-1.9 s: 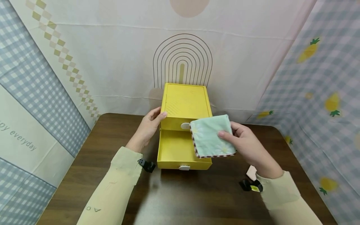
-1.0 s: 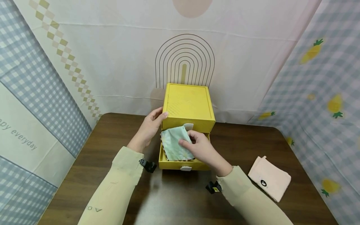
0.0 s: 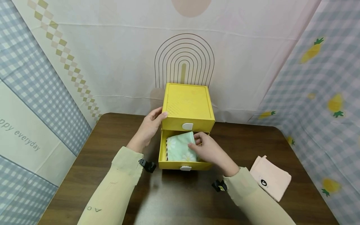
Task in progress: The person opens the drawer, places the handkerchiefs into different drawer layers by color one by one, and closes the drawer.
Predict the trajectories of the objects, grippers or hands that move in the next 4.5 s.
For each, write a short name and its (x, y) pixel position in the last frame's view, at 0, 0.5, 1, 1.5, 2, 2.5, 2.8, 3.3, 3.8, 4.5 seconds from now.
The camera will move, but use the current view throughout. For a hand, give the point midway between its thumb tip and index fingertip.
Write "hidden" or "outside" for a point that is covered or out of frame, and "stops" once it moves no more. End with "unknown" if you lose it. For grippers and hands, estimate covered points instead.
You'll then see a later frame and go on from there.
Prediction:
yellow drawer with white handle: (186, 162) (186, 162) (186, 162) (186, 162) (186, 162) (186, 154) (186, 155) (186, 153) (186, 149) (185, 142)
right hand: (192, 141) (195, 140) (190, 146) (185, 167) (184, 177) (185, 172) (185, 171) (185, 168) (184, 162) (184, 149)

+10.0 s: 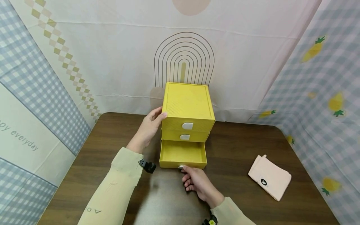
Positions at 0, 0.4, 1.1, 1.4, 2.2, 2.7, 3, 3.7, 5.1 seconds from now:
pink handkerchief with black logo: (270, 178) (270, 178) (270, 178) (270, 178) (270, 178) (268, 176) (268, 176) (264, 177) (233, 161)
right hand: (184, 168) (183, 173) (186, 176) (201, 176) (255, 164) (279, 171) (280, 174) (279, 174) (239, 159)

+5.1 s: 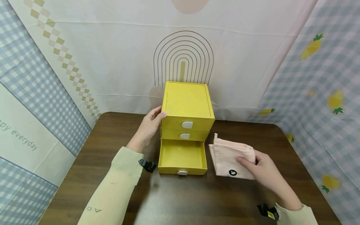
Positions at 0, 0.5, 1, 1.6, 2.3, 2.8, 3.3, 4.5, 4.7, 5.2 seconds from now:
pink handkerchief with black logo: (232, 159) (191, 158) (178, 151) stops
right hand: (239, 157) (197, 154) (183, 146) (183, 150) (188, 148) (190, 150) (191, 150) (182, 168) (181, 174) (183, 177)

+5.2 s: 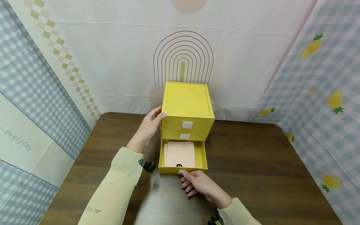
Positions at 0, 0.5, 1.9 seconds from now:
yellow drawer with white handle: (183, 161) (183, 159) (183, 145)
right hand: (183, 177) (184, 174) (184, 149)

